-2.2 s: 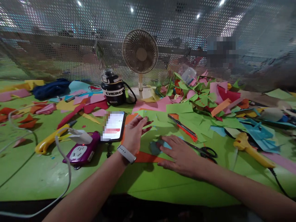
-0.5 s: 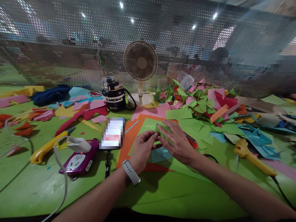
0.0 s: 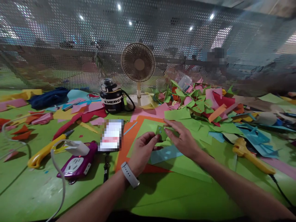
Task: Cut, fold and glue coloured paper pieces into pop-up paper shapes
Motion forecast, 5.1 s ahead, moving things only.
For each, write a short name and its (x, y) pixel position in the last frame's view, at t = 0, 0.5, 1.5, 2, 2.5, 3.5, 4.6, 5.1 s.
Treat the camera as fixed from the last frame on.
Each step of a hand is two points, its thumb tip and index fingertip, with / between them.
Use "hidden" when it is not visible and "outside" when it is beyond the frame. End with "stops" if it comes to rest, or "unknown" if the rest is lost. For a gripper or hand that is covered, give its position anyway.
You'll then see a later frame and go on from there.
folded green paper piece: (159, 132) (159, 136) (155, 129) (154, 128) (154, 127) (151, 126) stops
yellow hot glue gun: (247, 152) (247, 152) (247, 151) (251, 154) (232, 149) (182, 138) stops
left hand: (162, 136)/(158, 137) (163, 137)/(160, 142) (159, 133)/(156, 135) (157, 132)/(155, 133) stops
right hand: (166, 130)/(161, 120) (165, 134)/(160, 120) (245, 150)/(247, 147) (254, 159)/(258, 152) unknown

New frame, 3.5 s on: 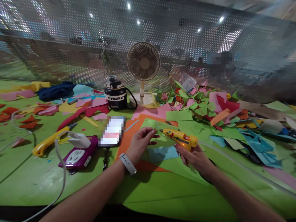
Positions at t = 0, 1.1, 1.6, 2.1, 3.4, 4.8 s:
folded green paper piece: (152, 125) (152, 125) (152, 125) (152, 124) (140, 117) (154, 127)
yellow hot glue gun: (182, 139) (182, 139) (182, 139) hidden (242, 157) (242, 157)
left hand: (158, 131)/(156, 133) (158, 131)/(156, 133) (158, 131)/(156, 133) (155, 129)/(154, 130) (143, 120)/(139, 121) (158, 132)/(155, 133)

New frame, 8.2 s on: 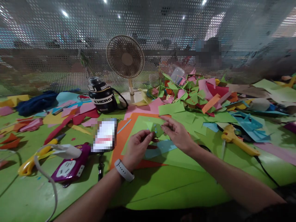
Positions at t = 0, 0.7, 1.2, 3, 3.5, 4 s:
folded green paper piece: (157, 129) (156, 131) (154, 130) (139, 127) (136, 126) (136, 124)
yellow hot glue gun: (234, 138) (234, 138) (234, 138) (239, 138) (235, 123) (174, 124)
left hand: (157, 134)/(155, 136) (157, 134)/(154, 137) (152, 130)/(149, 136) (151, 132)/(149, 130) (150, 130)/(147, 129) (151, 128)/(147, 129)
right hand: (162, 126)/(159, 117) (161, 127)/(158, 117) (161, 126)/(158, 118) (244, 146)/(247, 144) (215, 127)/(219, 127) (167, 132)/(168, 134)

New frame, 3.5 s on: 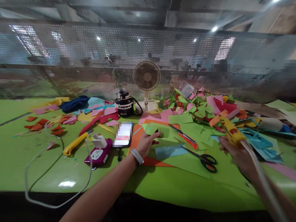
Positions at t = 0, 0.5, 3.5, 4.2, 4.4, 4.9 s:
yellow hot glue gun: (232, 132) (183, 129) (180, 134) (188, 142) (210, 149) (237, 151)
right hand: (219, 137)/(223, 138) (177, 136)/(177, 139) (173, 142)/(169, 136) (190, 149)/(189, 142) (211, 158)/(211, 150) (238, 156)/(240, 152)

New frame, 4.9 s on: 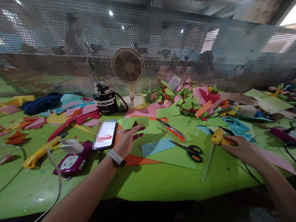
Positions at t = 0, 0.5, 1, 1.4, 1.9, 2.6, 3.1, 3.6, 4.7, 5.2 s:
left hand: (143, 125)/(141, 125) (137, 121)/(135, 122) (139, 122)/(139, 123) (144, 126)/(142, 127) (138, 122)/(138, 124) (145, 127)/(144, 128) stops
right hand: (222, 143)/(223, 139) (157, 145)/(158, 131) (145, 145)/(148, 132) (159, 121)/(151, 121) (149, 140)/(150, 129) (162, 119)/(152, 120) (152, 139)/(152, 128) (153, 127)/(150, 126) (200, 120)/(194, 113) (232, 149)/(227, 138)

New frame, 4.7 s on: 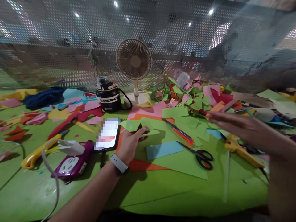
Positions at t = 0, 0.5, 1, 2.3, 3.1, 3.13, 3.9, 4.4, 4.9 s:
yellow hot glue gun: (237, 147) (237, 147) (234, 134) (174, 131) (170, 125) (168, 125) (160, 127) (172, 118) (171, 121)
left hand: (148, 127)/(147, 128) (150, 129)/(147, 129) (147, 127)/(146, 127) (146, 126)/(146, 128) (143, 123)/(140, 124) (142, 122)/(139, 123) (141, 123)/(139, 124) (144, 124)/(143, 125) (151, 129)/(150, 129)
right hand: (217, 126)/(207, 116) (249, 159)/(241, 146) (231, 143)/(234, 140) (172, 137)/(176, 141) (168, 132)/(175, 137) (166, 132)/(173, 137) (158, 134)/(160, 136) (169, 126)/(176, 132) (168, 130)/(173, 134)

